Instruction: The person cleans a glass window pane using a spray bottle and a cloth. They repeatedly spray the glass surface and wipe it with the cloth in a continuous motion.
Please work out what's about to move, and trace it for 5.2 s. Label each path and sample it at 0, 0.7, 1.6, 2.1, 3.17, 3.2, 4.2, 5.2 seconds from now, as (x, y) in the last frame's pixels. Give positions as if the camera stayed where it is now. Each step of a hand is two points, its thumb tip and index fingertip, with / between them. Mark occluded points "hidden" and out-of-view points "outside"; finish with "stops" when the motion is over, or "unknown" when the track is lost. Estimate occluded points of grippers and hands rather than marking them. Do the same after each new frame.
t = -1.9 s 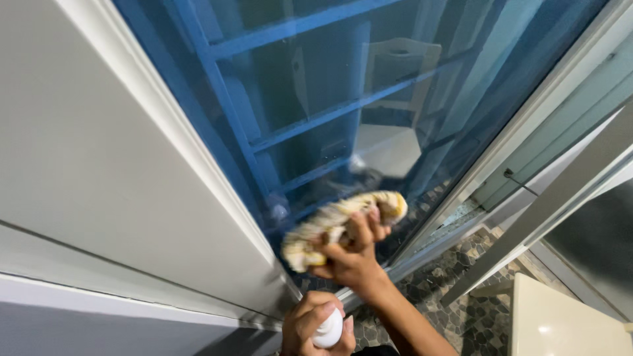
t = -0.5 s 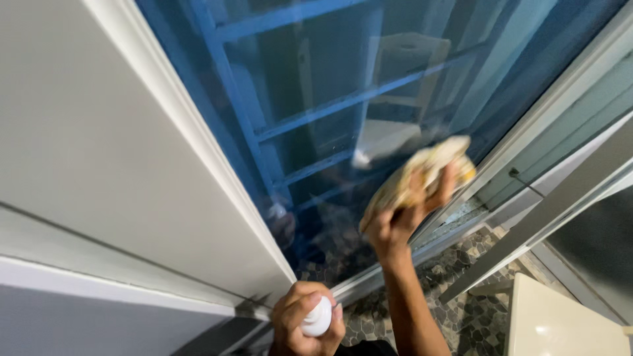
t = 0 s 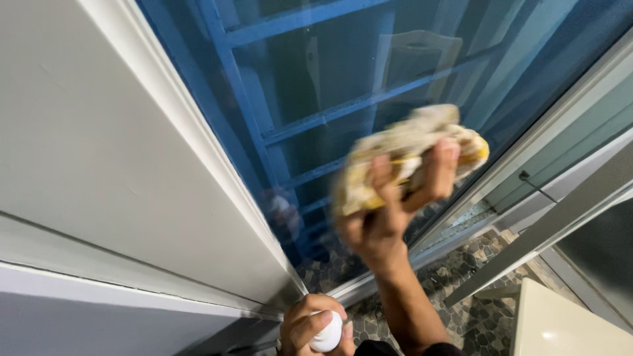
yellow and white cloth: (408, 158) (412, 177) (416, 162) (424, 169) (387, 221) (405, 214) (442, 178) (414, 184)
white spray bottle: (325, 331) (324, 340) (340, 342) (322, 328) (336, 310) (334, 310) (344, 276) (355, 288)
left hand: (352, 322)/(326, 316) (352, 328)/(327, 321) (369, 331)/(351, 324) (349, 318)/(323, 312) (359, 308)/(336, 295) (357, 307)/(334, 295) (364, 274)/(346, 259) (374, 285)/(356, 270)
right hand: (346, 201)/(368, 178) (360, 210)/(381, 189) (362, 216)/(378, 193) (355, 229)/(368, 203) (368, 236)/(371, 217) (376, 230)/(383, 211) (403, 208)/(422, 185) (379, 215)/(391, 189)

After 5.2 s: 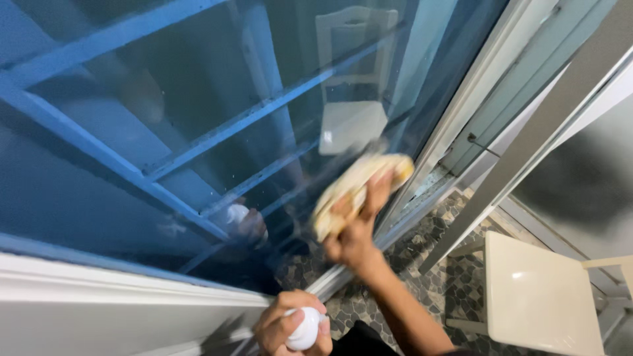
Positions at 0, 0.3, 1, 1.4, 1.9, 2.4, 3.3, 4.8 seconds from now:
yellow and white cloth: (359, 190) (401, 172) (351, 230) (341, 230) (349, 229) (361, 215) (378, 201) (386, 190)
white spray bottle: (303, 328) (299, 323) (308, 322) (309, 330) (291, 324) (289, 328) (282, 319) (286, 323)
left hand: (327, 316)/(298, 311) (325, 311)/(296, 308) (334, 309)/(307, 301) (336, 316)/(308, 309) (318, 313)/(282, 304) (316, 314)/(278, 302) (309, 307)/(273, 293) (311, 311)/(271, 299)
right hand: (329, 228)/(335, 201) (374, 200)/(398, 168) (327, 253)/(340, 228) (312, 262)/(319, 238) (328, 248)/(340, 225) (334, 242)/(351, 210) (349, 223)/(373, 192) (360, 217)/(390, 181)

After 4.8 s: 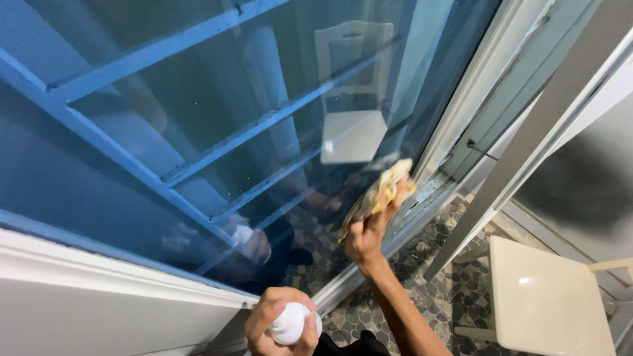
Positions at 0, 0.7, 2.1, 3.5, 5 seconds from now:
yellow and white cloth: (380, 196) (345, 234) (356, 231) (366, 207) (331, 236)
white spray bottle: (291, 323) (292, 306) (343, 290) (287, 315) (320, 321)
left hand: (314, 312)/(276, 301) (316, 294)/(283, 282) (353, 270)/(335, 265) (302, 292)/(275, 297) (334, 308)/(297, 318)
right hand: (358, 222)/(383, 187) (319, 258)/(332, 235) (335, 245)/(341, 225) (337, 229)/(354, 203) (326, 249)/(333, 226)

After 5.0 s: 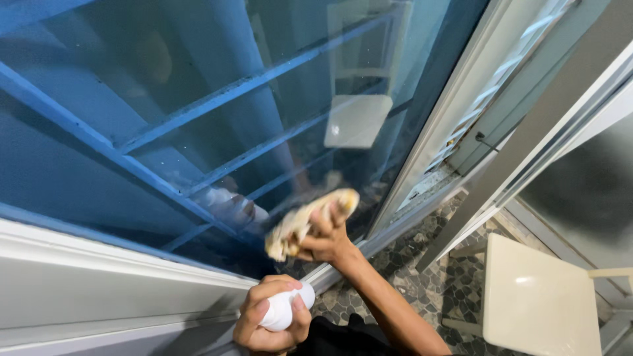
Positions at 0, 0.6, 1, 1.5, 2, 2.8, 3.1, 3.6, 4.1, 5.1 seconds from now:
yellow and white cloth: (310, 222) (355, 205) (326, 226) (367, 197) (380, 179) (363, 196) (303, 228) (343, 211) (364, 199) (380, 176)
white spray bottle: (283, 308) (285, 296) (282, 300) (281, 302) (275, 300) (276, 306) (285, 311) (274, 316) (270, 313) (287, 316)
left hand: (301, 296)/(258, 304) (306, 279)/(269, 277) (301, 284)/(262, 284) (302, 286)/(263, 284) (295, 287)/(255, 286) (296, 292)/(256, 290) (304, 298)/(263, 296) (296, 300)/(253, 303) (296, 298)/(257, 296) (308, 294)/(278, 296)
right hand: (304, 234)/(311, 212) (332, 222)/(340, 198) (311, 243)/(312, 230) (338, 219)/(351, 190) (356, 198)/(377, 171) (341, 213)/(348, 190) (299, 249)/(299, 230) (317, 233)/(325, 211) (338, 220)/(346, 193) (359, 201)/(390, 176)

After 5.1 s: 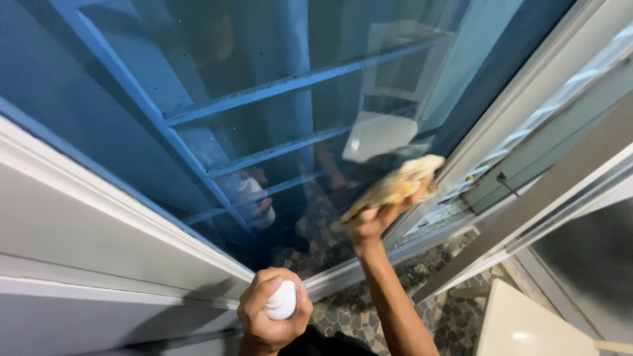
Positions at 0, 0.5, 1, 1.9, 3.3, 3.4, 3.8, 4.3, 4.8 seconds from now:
yellow and white cloth: (394, 187) (330, 207) (333, 221) (304, 215) (381, 204) (382, 205) (398, 202) (419, 193) (374, 167)
white spray bottle: (280, 300) (296, 304) (298, 312) (263, 348) (227, 329) (234, 334) (342, 281) (410, 269) (350, 318)
left hand: (303, 284)/(275, 278) (310, 286)/(276, 285) (312, 287)/(287, 290) (279, 318)/(254, 319) (247, 281)/(203, 305) (255, 281)/(212, 306) (363, 254)/(351, 252) (433, 242)/(439, 249) (365, 289)/(353, 289)
right hand: (369, 207)/(404, 189) (329, 238)/(345, 216) (307, 249)/(315, 228) (282, 233)/(287, 208) (362, 228)/(388, 195) (364, 225)/(388, 195) (363, 216)/(398, 203) (383, 213)/(419, 194) (341, 211)/(354, 175)

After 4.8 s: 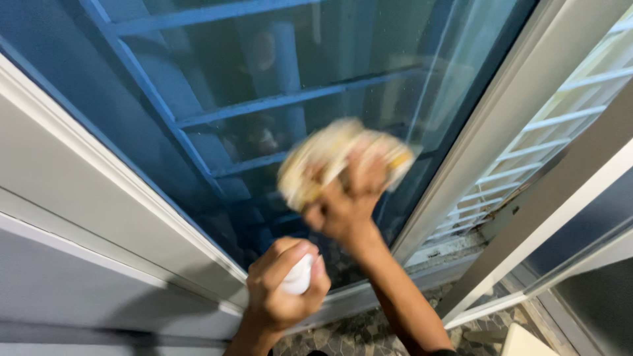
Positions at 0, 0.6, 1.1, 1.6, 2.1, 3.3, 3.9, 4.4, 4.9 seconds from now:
yellow and white cloth: (341, 163) (352, 190) (363, 200) (362, 200) (378, 170) (349, 169) (300, 163) (292, 182) (322, 187)
white spray bottle: (297, 274) (222, 307) (207, 294) (207, 290) (240, 271) (196, 239) (192, 230) (197, 235) (189, 240)
left hand: (318, 257)/(298, 244) (253, 284)/(216, 272) (233, 277)/(202, 260) (230, 272)/(203, 251) (260, 254)/(235, 239) (225, 228)/(196, 210) (225, 221)/(193, 197) (228, 228)/(196, 207) (219, 225)/(182, 206)
right hand: (312, 199)/(323, 168) (329, 194)/(347, 164) (327, 211)/(348, 184) (337, 219)/(357, 186) (348, 197)/(362, 167) (324, 190)/(350, 161) (278, 189)/(282, 165) (275, 202)/(274, 183) (295, 200)/(303, 175)

